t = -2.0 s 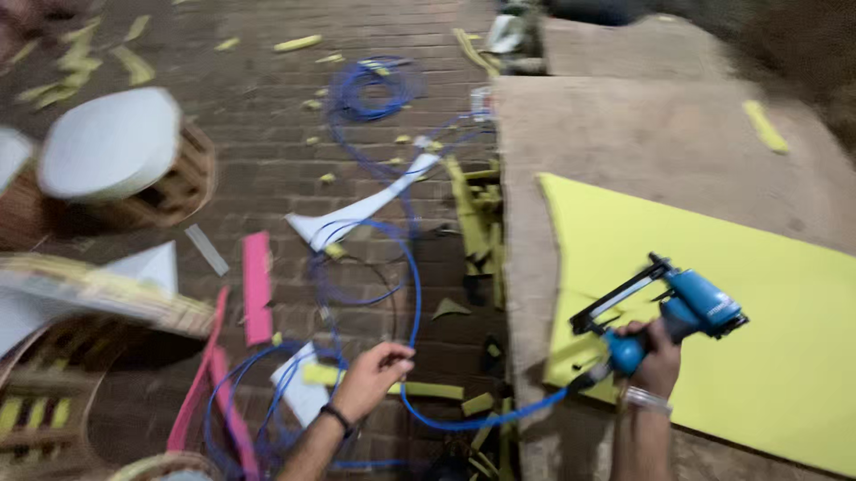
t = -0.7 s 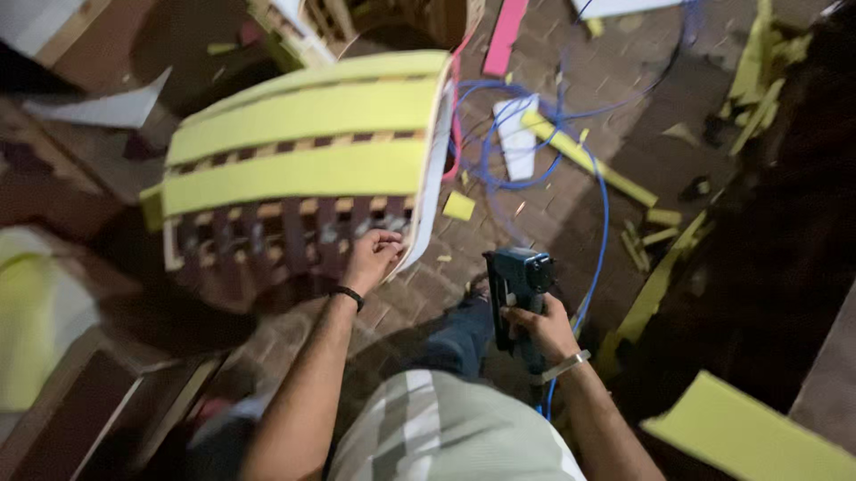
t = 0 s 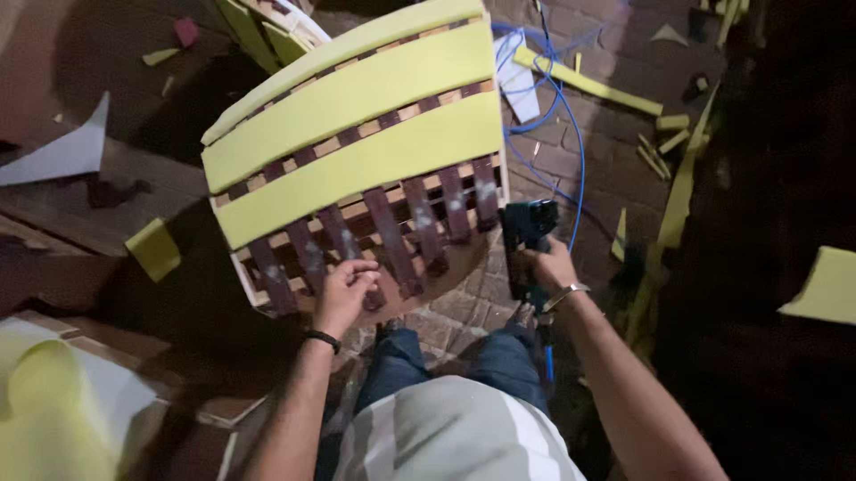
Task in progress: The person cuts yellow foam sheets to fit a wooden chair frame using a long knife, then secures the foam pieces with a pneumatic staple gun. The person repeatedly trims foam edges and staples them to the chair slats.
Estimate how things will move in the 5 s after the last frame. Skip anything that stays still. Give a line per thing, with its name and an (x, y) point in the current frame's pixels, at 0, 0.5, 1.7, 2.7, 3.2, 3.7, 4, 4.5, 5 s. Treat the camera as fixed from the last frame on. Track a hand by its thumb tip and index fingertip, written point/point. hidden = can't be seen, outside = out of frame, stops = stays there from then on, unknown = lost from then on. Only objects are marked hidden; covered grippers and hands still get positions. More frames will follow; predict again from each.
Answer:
blue pneumatic staple gun: (528, 240) (539, 248) (502, 247) (482, 251) (475, 245) (541, 265) (625, 311) (766, 430) outside
left hand: (370, 272)/(375, 266) (393, 274)/(397, 268) (386, 274)/(392, 268) (399, 294)/(403, 274) (397, 289)/(399, 258) (489, 304)/(483, 265) (568, 318)/(573, 264) (718, 401)/(725, 364) outside
right hand: (523, 254)/(525, 246) (532, 267)/(535, 265) (497, 262)/(502, 262) (479, 269)/(482, 265) (473, 267)/(478, 265) (534, 290)/(527, 275) (612, 324)/(599, 330) (748, 431)/(721, 438) outside

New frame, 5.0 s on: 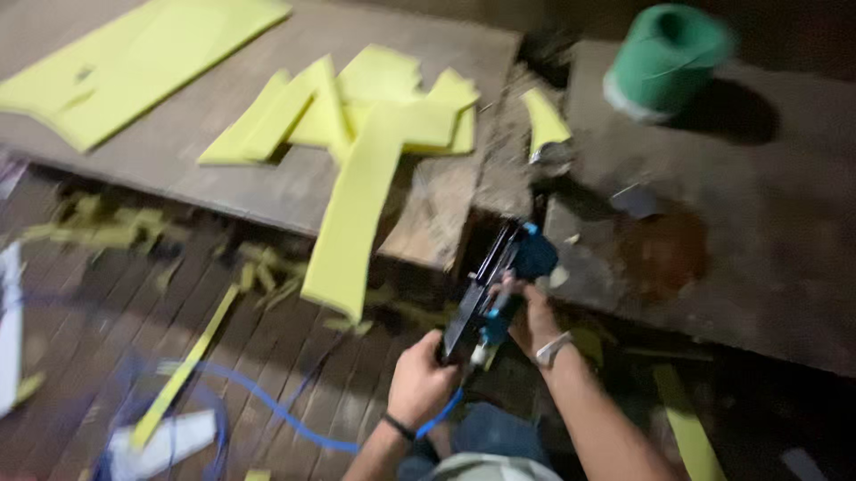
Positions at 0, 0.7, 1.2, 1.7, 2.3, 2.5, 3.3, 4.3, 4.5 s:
blue pneumatic staple gun: (498, 291) (554, 212) (553, 217) (589, 206) (579, 213) (579, 214) (607, 212) stops
green foam-wrapped bucket: (665, 64) (680, 66) (702, 98) (688, 138) (688, 138) (688, 138) (688, 138) (694, 131) (709, 113)
strip of metal staples: hidden hidden hidden hidden hidden hidden (644, 169) (613, 184) (617, 185)
left hand: (458, 368)/(446, 356) (534, 256)/(526, 245) (530, 263)/(527, 242) (575, 246)/(567, 239) (569, 253)/(559, 245) (569, 256)/(556, 251) (577, 257)/(569, 246) (580, 259)/(570, 245) (586, 259)/(576, 249)
right hand: (516, 280)/(500, 280) (658, 120)/(684, 84) (663, 157)/(673, 141) (722, 149)/(711, 145) (696, 171)/(693, 170) (688, 176)/(692, 173) (665, 161)/(658, 154) (690, 181)/(703, 155) (689, 158)/(707, 133)

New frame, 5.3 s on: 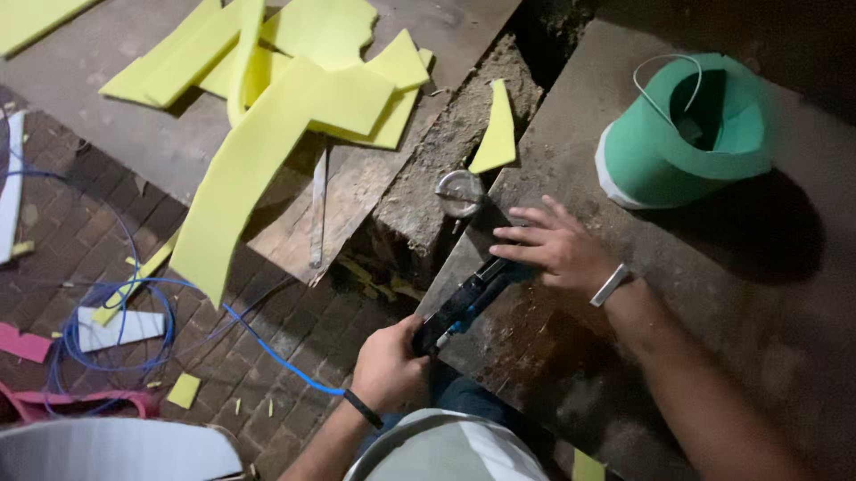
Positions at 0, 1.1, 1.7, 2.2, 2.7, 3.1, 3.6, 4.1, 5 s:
blue pneumatic staple gun: (471, 297) outside outside outside outside outside outside (120, 476) (142, 461)
left hand: (425, 357)/(421, 340) outside outside outside outside outside outside outside outside
right hand: (541, 273)/(492, 249) outside outside outside outside outside outside outside (158, 468)/(160, 456)

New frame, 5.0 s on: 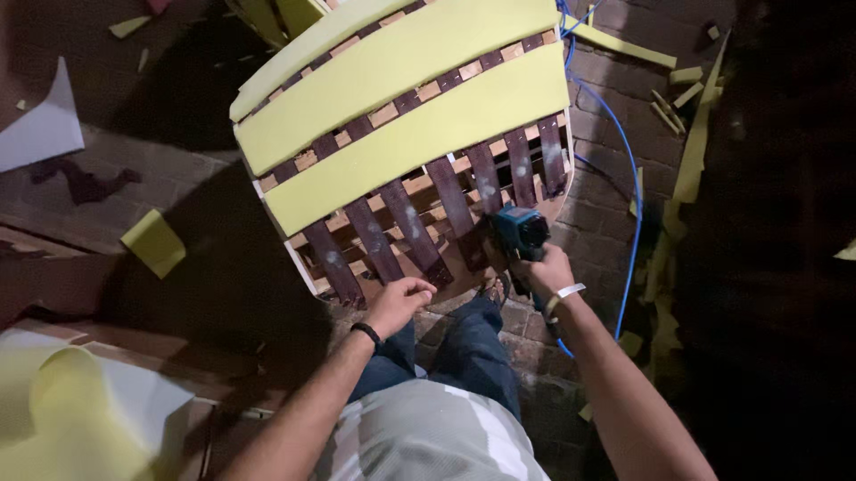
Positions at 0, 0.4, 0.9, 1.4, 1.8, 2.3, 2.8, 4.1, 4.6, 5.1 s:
blue pneumatic staple gun: (519, 243) (507, 245) (495, 240) (495, 242) (504, 251) (470, 248) (467, 247) (444, 249) (433, 248) (449, 248)
left hand: (427, 296)/(431, 293) (422, 294)/(427, 291) (422, 292)/(426, 288) (415, 291)/(420, 287) (409, 286)/(416, 282) (408, 280)/(412, 277) (398, 278)/(403, 274) (363, 266)/(369, 263) (361, 268)/(367, 265) (352, 270)/(359, 267)
right hand: (519, 263)/(524, 256) (505, 271)/(509, 265) (496, 263)/(500, 257) (497, 267)/(503, 262) (499, 269)/(502, 268) (469, 271)/(472, 265) (462, 267)/(466, 266) (435, 271)/(438, 264) (428, 274)/(432, 272) (442, 276)/(445, 270)

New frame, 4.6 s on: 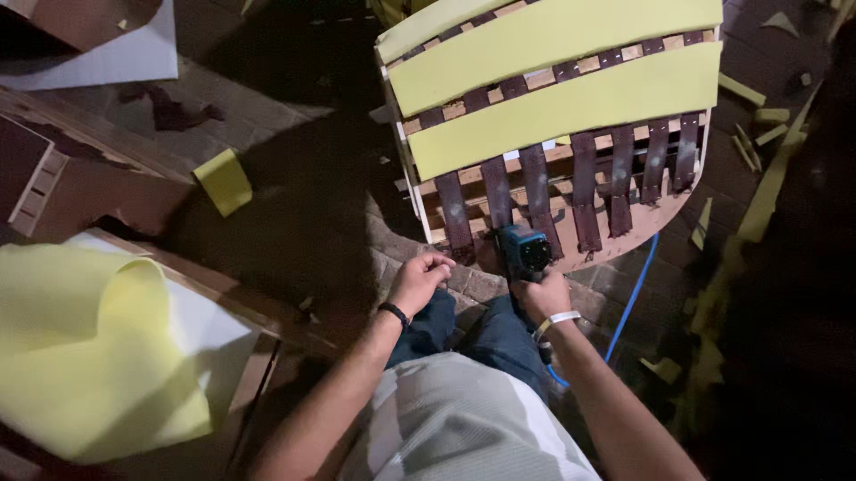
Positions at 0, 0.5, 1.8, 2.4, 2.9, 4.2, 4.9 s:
blue pneumatic staple gun: (524, 259) (539, 261) (484, 261) (490, 259) (597, 309) outside outside
left hand: (446, 269)/(451, 266) (436, 270)/(442, 268) (440, 263)/(444, 264) (445, 266)/(449, 266) (524, 291)/(529, 288) outside outside
right hand: (517, 285)/(520, 283) (528, 289)/(531, 283) (483, 286)/(493, 279) (494, 285)/(503, 278) (588, 339)/(591, 333) outside outside

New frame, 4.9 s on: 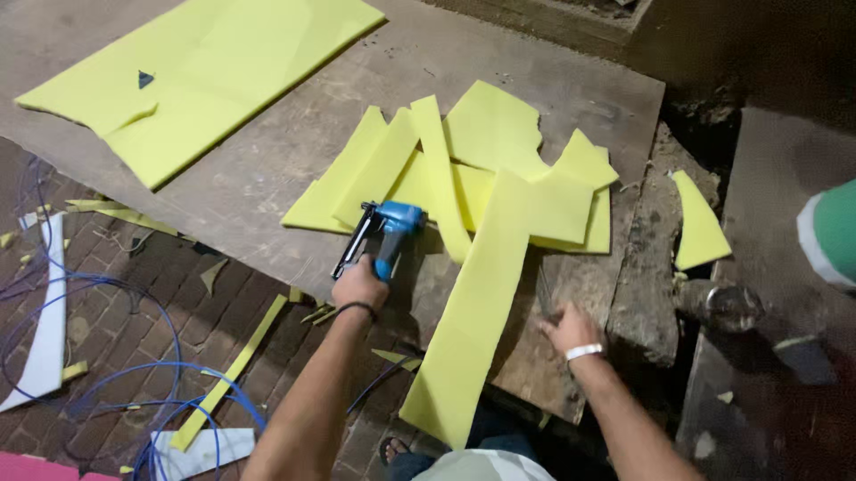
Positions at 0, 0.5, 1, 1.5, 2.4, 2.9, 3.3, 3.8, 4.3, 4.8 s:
blue pneumatic staple gun: (383, 238) (368, 256) (368, 256) hidden hidden hidden hidden hidden hidden hidden
long knife blade: (550, 310) (592, 301) (422, 272) outside outside outside outside outside outside outside
long L-shaped yellow foam piece: (488, 281) (477, 278) outside outside outside outside outside outside outside outside
left hand: (379, 279)/(371, 267) (457, 328)/(441, 312) outside outside outside outside outside outside outside outside
right hand: (539, 326)/(560, 317) (576, 297)/(587, 294) (423, 316)/(408, 298) outside outside outside outside outside outside outside

